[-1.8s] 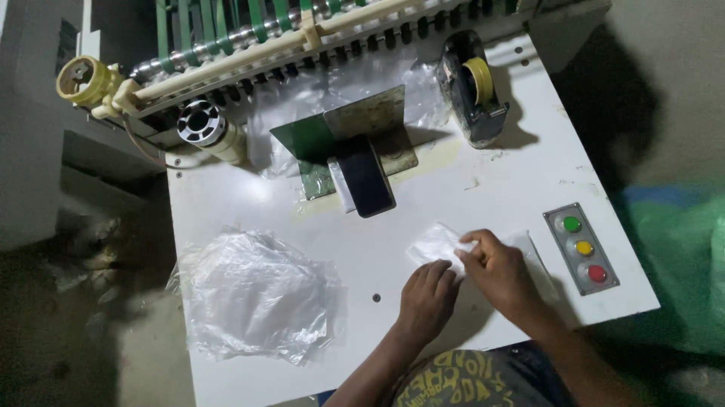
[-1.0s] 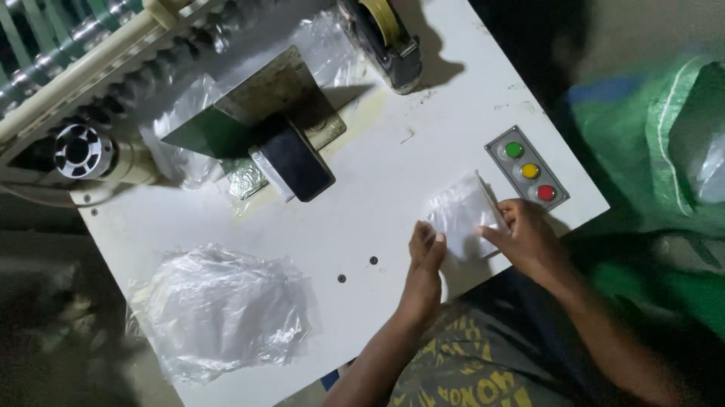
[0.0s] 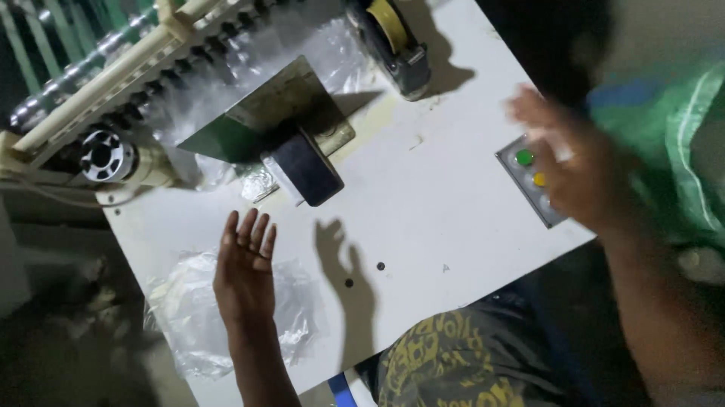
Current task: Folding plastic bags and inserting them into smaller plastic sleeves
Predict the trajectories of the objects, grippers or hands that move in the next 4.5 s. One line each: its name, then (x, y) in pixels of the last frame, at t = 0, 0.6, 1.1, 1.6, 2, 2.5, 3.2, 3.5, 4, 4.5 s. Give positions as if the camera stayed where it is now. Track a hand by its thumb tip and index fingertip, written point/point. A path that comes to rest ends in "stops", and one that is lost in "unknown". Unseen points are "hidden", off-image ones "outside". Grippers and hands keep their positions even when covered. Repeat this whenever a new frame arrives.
stack of clear plastic bags: (204, 124) (204, 124) (191, 119) (202, 109) (111, 182) (268, 212) (340, 221) (428, 342) (389, 341) (388, 304)
stack of clear plastic bags: (328, 54) (328, 54) (298, 49) (314, 44) (377, 100) (406, 167) (424, 160) stops
left hand: (229, 237)/(239, 211) (185, 153)/(210, 160) (153, 164)/(197, 158) (198, 119)/(207, 119) (130, 187)/(119, 187) (275, 244)/(272, 231) (333, 254)/(315, 247) (376, 364)/(380, 348) (371, 362)/(384, 358) (351, 305)/(351, 296)
right hand: (539, 134)/(524, 93) (345, 26)/(340, 56) (324, 21)/(322, 42) (323, 59)/(331, 51) (382, 118)/(371, 98) (394, 246)/(358, 163) (350, 232)/(360, 229) (425, 320)/(431, 322) (405, 345)/(386, 329) (399, 301)/(395, 293)

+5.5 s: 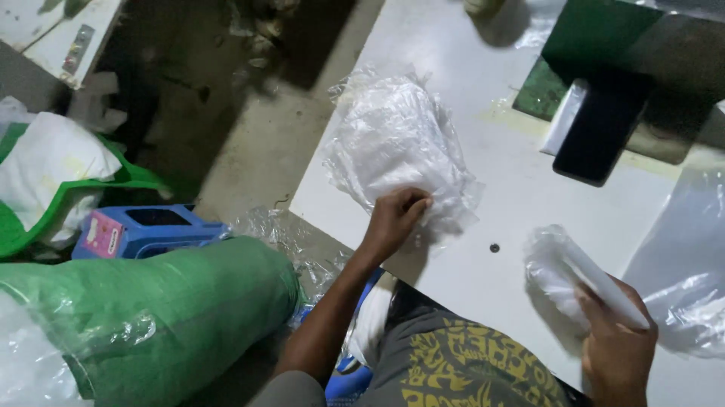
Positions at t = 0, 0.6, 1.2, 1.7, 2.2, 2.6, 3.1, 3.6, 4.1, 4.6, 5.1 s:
stack of clear plastic bags: (580, 280) (610, 286) (561, 240) (532, 267) (548, 267) (548, 255) (521, 303) (524, 309) (552, 278) (557, 247) (592, 254)
small clear plastic sleeve: (436, 209) (569, 253) (559, 237) (532, 267) (556, 266) (548, 255) (521, 303) (524, 309) (552, 278) (557, 247) (592, 254)
left hand: (429, 203)/(431, 201) (522, 269)/(540, 255) (580, 302)/(601, 298) (537, 271)/(546, 228) (533, 269)/(547, 229) (517, 260)/(532, 223) (536, 275)/(530, 266) (535, 285)/(532, 284) (546, 259)/(559, 261) (549, 276)/(574, 266) (584, 281)/(610, 275)
right hand: (573, 289)/(586, 272) (594, 293)/(606, 279) (577, 296)/(578, 275) (555, 259)/(529, 267) (514, 290)/(538, 247) (556, 269)/(588, 239) (539, 280)/(543, 269) (545, 295)/(541, 297) (622, 263)/(620, 249) outside outside

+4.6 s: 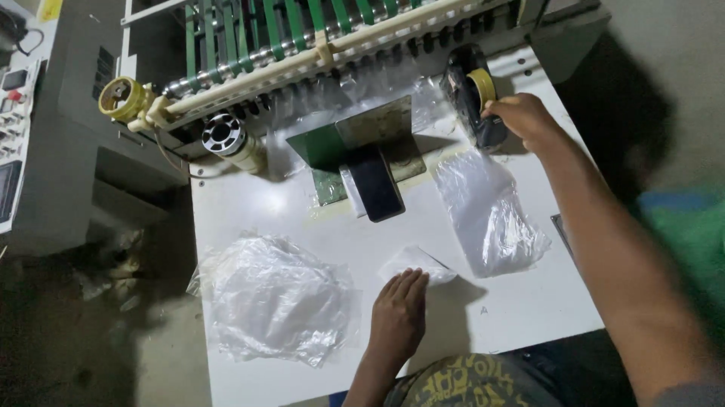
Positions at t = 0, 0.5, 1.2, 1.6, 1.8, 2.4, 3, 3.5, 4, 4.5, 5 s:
stack of clear plastic bags: (417, 269) (433, 258) (470, 280) stops
stack of clear plastic bags: (489, 215) (489, 215) (489, 215) (479, 201) (486, 206) (468, 377) (432, 356) (424, 296) (419, 310) (431, 279) (445, 264)
small clear plastic sleeve: (417, 269) (433, 258) (470, 280) stops
small clear plastic sleeve: hidden hidden hidden hidden hidden hidden hidden hidden hidden (321, 292) (393, 279)
left hand: (422, 295)/(428, 275) (436, 281)/(443, 266) (448, 253)/(431, 226) (443, 216)/(433, 211) (461, 210)/(432, 208) (423, 369)/(438, 356) (399, 370)/(412, 366) (395, 303)/(372, 279) (332, 302)/(333, 282) (319, 301)/(329, 297) (383, 298)/(389, 277)
right hand: (487, 100)/(484, 113) (481, 189)/(473, 182) (498, 223)/(525, 202) (484, 197)/(495, 188) (476, 191)/(489, 177) (486, 363)/(471, 367) (450, 355)/(430, 364) (442, 303)/(439, 300) (426, 319)/(412, 296) (432, 288)/(426, 275) (446, 270)/(440, 268)

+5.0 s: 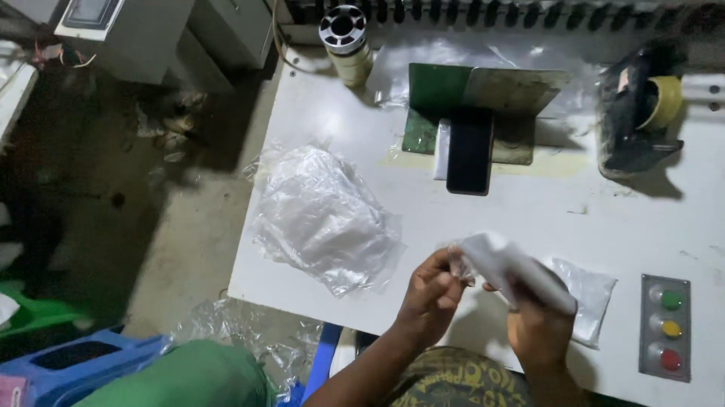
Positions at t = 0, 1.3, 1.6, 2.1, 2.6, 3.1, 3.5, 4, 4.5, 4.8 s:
stack of clear plastic bags: (515, 271) (482, 283) (485, 274) (481, 278) (473, 309) (482, 323) (486, 327) (501, 265) (495, 264) (514, 260)
small clear plastic sleeve: (462, 262) (482, 283) (484, 274) (480, 279) (471, 309) (481, 323) (485, 327) (497, 264) (493, 264) (514, 260)
left hand: (444, 276)/(458, 257) (478, 300)/(468, 253) (469, 286)/(467, 248) (458, 287)/(452, 252) (470, 301)/(465, 294) (464, 301)/(465, 300) (482, 296)/(478, 292) (480, 267)/(492, 257) (488, 280)/(498, 272) (499, 279)/(517, 274)
right hand: (513, 277)/(505, 271) (516, 266)/(512, 254) (454, 308)/(462, 263) (480, 287)/(493, 254) (478, 299)/(471, 297) (482, 304)/(483, 309) (500, 305)/(492, 303) (691, 123)/(687, 126) (675, 137)/(656, 151) (583, 211)/(587, 193)

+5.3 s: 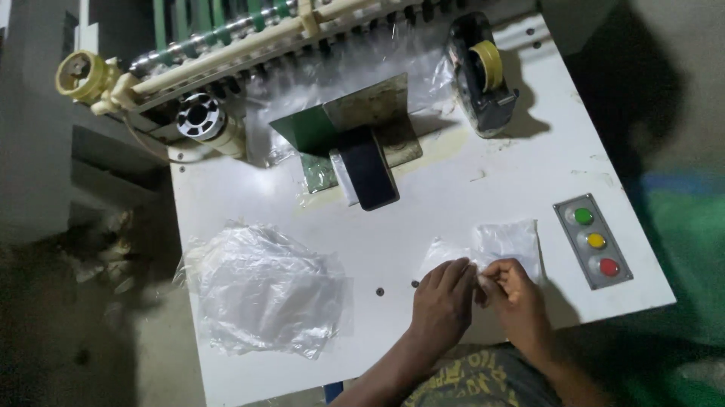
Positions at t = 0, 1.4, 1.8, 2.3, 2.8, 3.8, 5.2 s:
stack of clear plastic bags: (451, 260) outside hidden hidden hidden hidden hidden
stack of clear plastic bags: hidden hidden (283, 110) (283, 110) (287, 108) (283, 103) (402, 257)
stack of clear plastic bags: hidden hidden (412, 67) (412, 67) (396, 66) (423, 60) (493, 188)
left hand: (471, 282)/(475, 265) (551, 297)/(557, 270) (445, 330)/(445, 305) (260, 178)/(268, 185) (263, 125)/(275, 133) (286, 107)/(288, 122) (402, 290)/(388, 294)
right hand: (483, 279)/(486, 274) (724, 240)/(704, 219) (525, 200)/(506, 191) (453, 95)/(448, 103) (437, 50)/(421, 75) (424, 77)/(431, 71) (424, 282)/(422, 267)

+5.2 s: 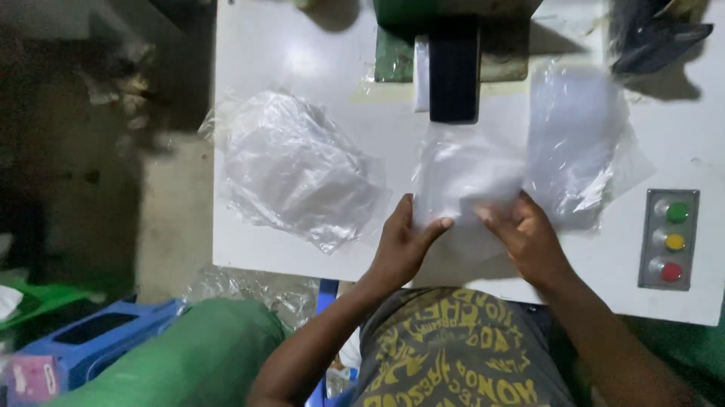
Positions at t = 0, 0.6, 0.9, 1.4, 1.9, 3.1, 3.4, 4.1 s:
stack of clear plastic bags: (467, 187) (450, 270) (433, 293) (454, 230) (456, 236) (474, 225) (462, 227) (461, 224)
small clear plastic sleeve: hidden hidden hidden hidden hidden (436, 184) (404, 188) (461, 224)
left hand: (449, 222)/(428, 219) (416, 290)/(405, 316) (410, 298)/(410, 304) (431, 224)/(418, 196) (418, 220)/(418, 191) (444, 223)/(440, 195) (459, 204)/(462, 201) (461, 235)/(448, 189)
right hand: (476, 221)/(478, 205) (502, 270)/(489, 239) (462, 306)/(439, 289) (477, 238)/(478, 225) (467, 244)/(466, 224) (508, 251)/(476, 214) (459, 226)/(458, 211) (468, 205)/(453, 210)

